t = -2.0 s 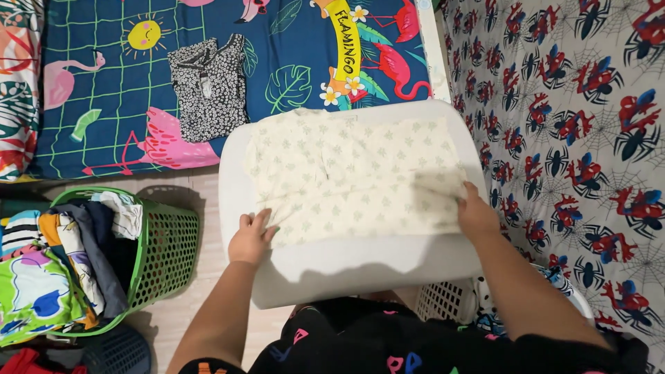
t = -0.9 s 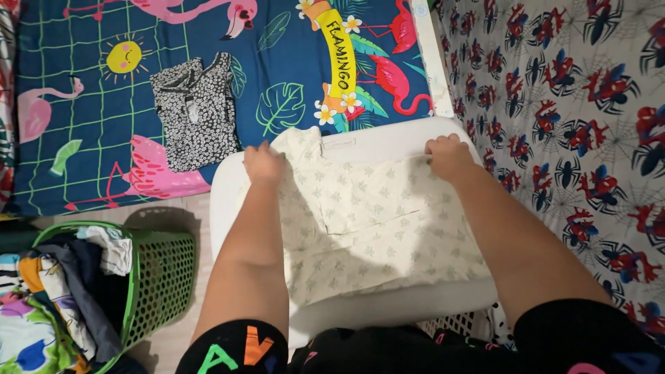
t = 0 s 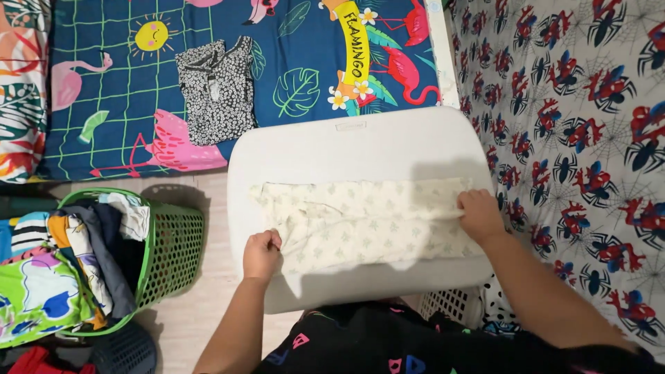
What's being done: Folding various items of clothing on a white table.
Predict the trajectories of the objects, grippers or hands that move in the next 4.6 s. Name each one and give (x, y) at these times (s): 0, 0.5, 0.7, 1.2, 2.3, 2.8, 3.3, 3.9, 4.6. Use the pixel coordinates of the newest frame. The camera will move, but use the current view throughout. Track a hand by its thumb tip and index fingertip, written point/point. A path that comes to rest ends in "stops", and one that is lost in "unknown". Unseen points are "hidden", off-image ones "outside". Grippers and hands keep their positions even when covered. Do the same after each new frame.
cream patterned top: (366, 221) (372, 236) (373, 238) (374, 241) (306, 252) (315, 249) (311, 260) (327, 271) (325, 282)
left hand: (274, 248)/(277, 243) (317, 240)/(300, 213) (320, 241)/(312, 220) (341, 260)/(341, 249) (275, 260)/(267, 242) (328, 239)/(320, 236) (261, 240)/(302, 214) (297, 267)/(294, 256) (304, 265)/(291, 249)
right hand: (464, 214)/(461, 208) (469, 221)/(481, 201) (460, 220)/(488, 210) (463, 213)/(463, 206) (324, 242)/(323, 224) (350, 229)/(351, 218) (305, 326)/(286, 315) (360, 265)/(363, 252) (339, 258)/(341, 242)

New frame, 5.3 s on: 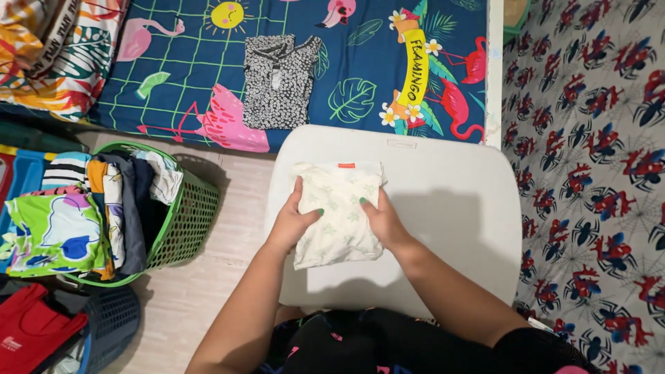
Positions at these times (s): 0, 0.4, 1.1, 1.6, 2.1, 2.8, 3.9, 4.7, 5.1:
cream patterned top: (338, 213) (309, 161) (310, 65) (320, 62) (317, 60) (286, 64) stops
left hand: (318, 209)/(303, 176) (284, 158)/(274, 122) (282, 63)/(279, 20) (291, 84)/(287, 60) (283, 91)/(282, 70) (320, 87)/(317, 60) outside/(618, 348) outside outside
right hand: (361, 202)/(360, 182) (335, 155)/(337, 132) (329, 58)/(340, 43) (323, 81)/(344, 60) (319, 95)/(330, 78) (344, 98)/(363, 77) outside outside outside

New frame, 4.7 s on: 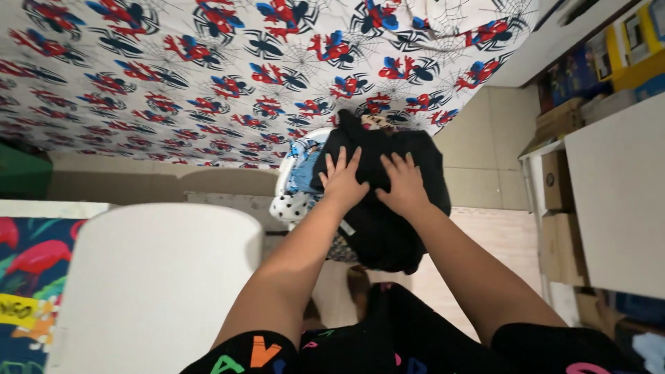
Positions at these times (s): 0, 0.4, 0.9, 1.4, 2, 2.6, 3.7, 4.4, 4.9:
black top: (382, 197) (381, 185) (388, 202) (192, 265) outside outside (53, 332) (123, 335) (133, 335)
left hand: (367, 185)/(358, 148) (359, 185)/(358, 167) (364, 140)/(358, 134) (246, 157)/(245, 146) outside outside outside outside outside
right hand: (379, 191)/(383, 156) (378, 178)/(378, 173) (392, 121)/(392, 124) (253, 44)/(256, 69) (85, 297)/(35, 272) (167, 274)/(156, 269) (4, 166)/(24, 169) (198, 348)/(214, 328) (112, 343)/(107, 328)

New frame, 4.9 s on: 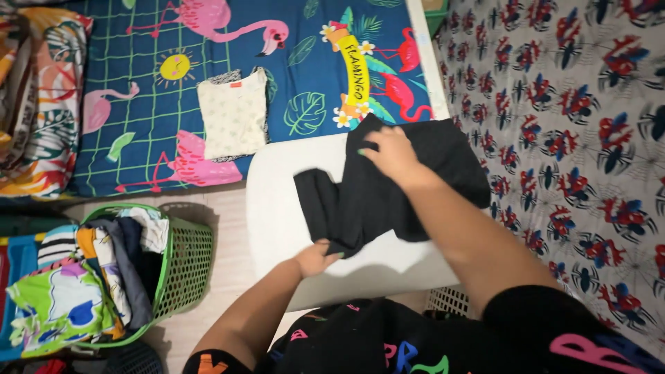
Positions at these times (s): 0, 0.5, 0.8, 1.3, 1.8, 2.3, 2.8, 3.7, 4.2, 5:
black top: (390, 182) (398, 177) (416, 169) (423, 160) (394, 201) (352, 161) (339, 160) (355, 156) (348, 64) (367, 191)
left hand: (335, 256)/(333, 252) (341, 243)/(346, 246) (368, 193)/(386, 203) (357, 149)/(387, 157) (382, 166)/(378, 137) (304, 103)/(293, 87) (231, 85)/(225, 70) (244, 150)/(236, 133) (217, 48)/(199, 36) (286, 270)/(293, 250)
right hand: (363, 159)/(370, 149) (424, 208)/(438, 192) (397, 225)/(415, 201) (405, 182)/(405, 170) (379, 198)/(368, 158) (434, 170)/(439, 134) (458, 133)/(446, 125) (487, 77)/(496, 72) unknown

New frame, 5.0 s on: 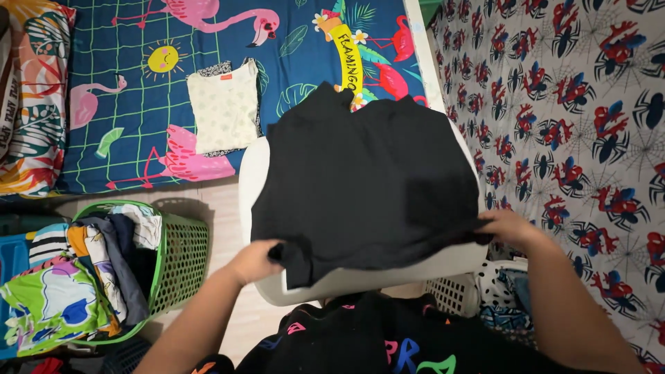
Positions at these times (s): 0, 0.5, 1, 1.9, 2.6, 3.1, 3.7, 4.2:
black top: (364, 187) (362, 189) (369, 185) (373, 190) (375, 196) (355, 196) (356, 205) (365, 218)
left hand: (282, 266)/(289, 246) (280, 252)/(281, 248) (278, 198)/(270, 191) (262, 259)/(271, 261) (302, 140)/(270, 134) (240, 149)/(234, 153) (248, 199)/(242, 193) (288, 238)/(285, 219)
right hand: (479, 231)/(470, 227) (464, 221)/(466, 218) (458, 185)/(471, 172) (342, 239)/(326, 236) (431, 137)/(420, 106) (431, 132)/(436, 125) (464, 178)/(462, 169) (458, 204)/(471, 197)

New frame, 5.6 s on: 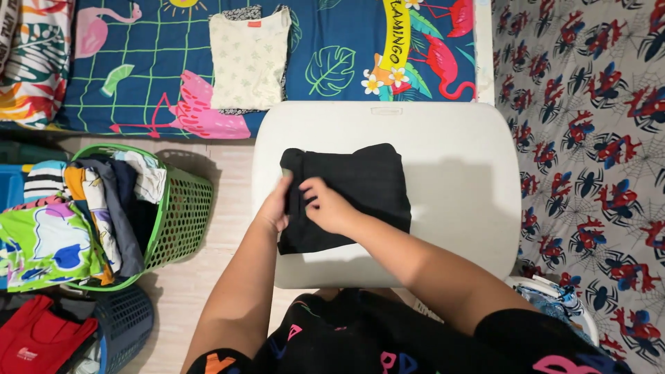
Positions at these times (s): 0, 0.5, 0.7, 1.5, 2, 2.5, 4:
black top: (348, 195) (345, 200) (345, 200) (345, 203) (358, 150) (359, 191) (295, 115)
left hand: (283, 174)/(300, 187) (312, 202)/(291, 172) (345, 207)/(337, 177) (334, 200)/(321, 189) (318, 146)/(347, 144) (335, 193)/(324, 183) (273, 120)/(249, 82)
right hand: (312, 207)/(310, 187) (365, 200)/(368, 174) (363, 200)/(368, 173) (381, 187)/(391, 181) (348, 194)/(334, 177) (351, 251)/(344, 246) (314, 101)/(325, 88)

